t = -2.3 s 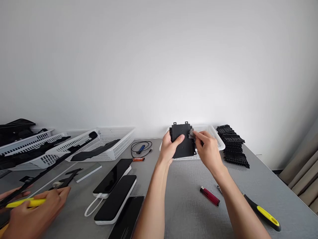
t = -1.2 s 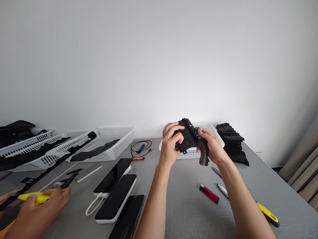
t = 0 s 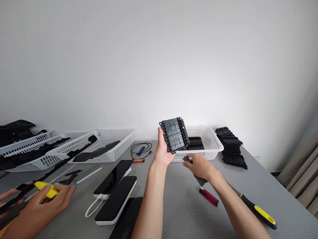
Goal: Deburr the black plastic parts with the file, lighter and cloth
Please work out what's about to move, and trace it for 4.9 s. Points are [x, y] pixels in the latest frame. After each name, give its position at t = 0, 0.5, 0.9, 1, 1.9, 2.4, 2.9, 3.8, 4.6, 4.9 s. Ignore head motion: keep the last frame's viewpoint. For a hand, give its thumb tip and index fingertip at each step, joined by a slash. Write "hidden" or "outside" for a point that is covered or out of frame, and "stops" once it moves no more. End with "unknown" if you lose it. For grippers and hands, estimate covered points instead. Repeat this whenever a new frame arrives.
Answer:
black plastic part with toothed edges: [174, 135] [176, 135] [180, 136] [180, 137] [184, 137] [186, 137] [187, 137] [188, 138] [190, 139] [195, 142]
gray cloth: [196, 173] [189, 185] stops
white marker pen: [220, 189] [220, 189] [219, 189] [217, 171] [229, 139] [207, 145] [205, 144] [211, 152] [219, 148] [215, 145]
left hand: [159, 125]/[177, 126] [162, 125]/[178, 126] [165, 125]/[182, 128] [166, 126]/[184, 128] [170, 127]/[187, 127] [170, 126]/[192, 128] [172, 126]/[192, 127] [174, 127]/[194, 125] [176, 127]/[195, 128] [183, 129]/[201, 132]
right hand: [187, 159]/[186, 160] [223, 195]/[223, 192] [216, 178]/[214, 180] [217, 164]/[212, 164] [212, 138]/[205, 139] [191, 148]/[193, 153] [191, 149]/[193, 154] [197, 146]/[194, 146] [204, 141]/[202, 136] [206, 140]/[201, 131]

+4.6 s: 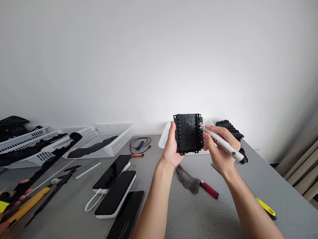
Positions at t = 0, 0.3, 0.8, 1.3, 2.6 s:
black plastic part with toothed edges: [189, 133] [194, 136] [195, 137] [185, 133] [204, 149]
white marker pen: [222, 143] [217, 140] [215, 139] [231, 132] [225, 187]
left hand: [174, 121]/[194, 121] [181, 122]/[201, 125] [182, 123]/[201, 126] [171, 121]/[188, 123] [198, 137]/[209, 144]
right hand: [204, 136]/[203, 130] [207, 134]/[201, 124] [205, 134]/[198, 126] [215, 141]/[220, 125] [230, 167]/[225, 151]

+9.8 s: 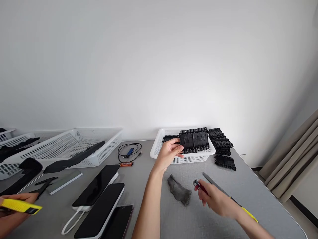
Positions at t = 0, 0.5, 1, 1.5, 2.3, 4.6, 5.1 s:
black plastic part with toothed edges: [194, 141] [195, 139] [196, 140] [197, 142] [195, 142] [191, 133] [191, 144]
red lighter: [201, 187] [189, 159] [185, 159] [187, 159] [192, 155] [208, 140] [206, 141]
left hand: [187, 146]/[184, 141] [187, 146]/[185, 143] [185, 148]/[186, 144] [184, 150]/[183, 151] [185, 150]/[186, 145] [185, 146]/[179, 134] [183, 145]/[180, 137]
right hand: [199, 191]/[196, 194] [189, 146]/[182, 162] [185, 150]/[186, 159] [187, 150]/[187, 158] [193, 147]/[193, 153] [199, 135]/[203, 144] [197, 138]/[196, 142]

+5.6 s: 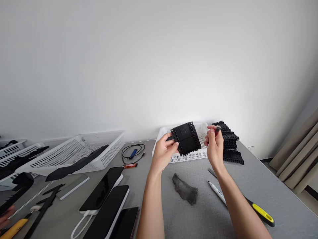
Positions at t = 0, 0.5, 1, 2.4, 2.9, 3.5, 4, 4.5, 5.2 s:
black plastic part with toothed edges: [186, 138] [187, 136] [190, 138] [189, 139] [191, 138] [178, 132] [188, 138] [186, 136] [194, 138]
red lighter: [200, 142] [192, 150] [193, 151] [197, 148] [194, 151] [199, 139] [211, 136] [201, 147] [187, 155]
left hand: [181, 142]/[179, 135] [182, 144]/[181, 138] [185, 146]/[185, 139] [183, 147]/[183, 140] [184, 147]/[186, 140] [177, 139]/[169, 133] [179, 140]/[176, 138] [179, 140]/[175, 138] [182, 143]/[180, 142]

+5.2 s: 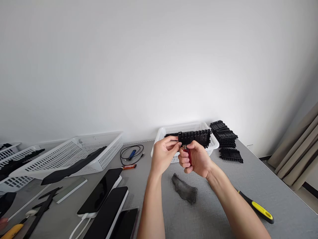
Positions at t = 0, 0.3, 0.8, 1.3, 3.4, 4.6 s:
black plastic part with toothed edges: [194, 138] [195, 138] [190, 137] stops
red lighter: [187, 155] [189, 154] [202, 145] [203, 145] [207, 133] [196, 144]
right hand: [187, 148]/[188, 155] [189, 147]/[190, 153] [202, 138]/[203, 144] [203, 138]/[205, 144] [204, 132]/[203, 142] [197, 138]/[197, 145]

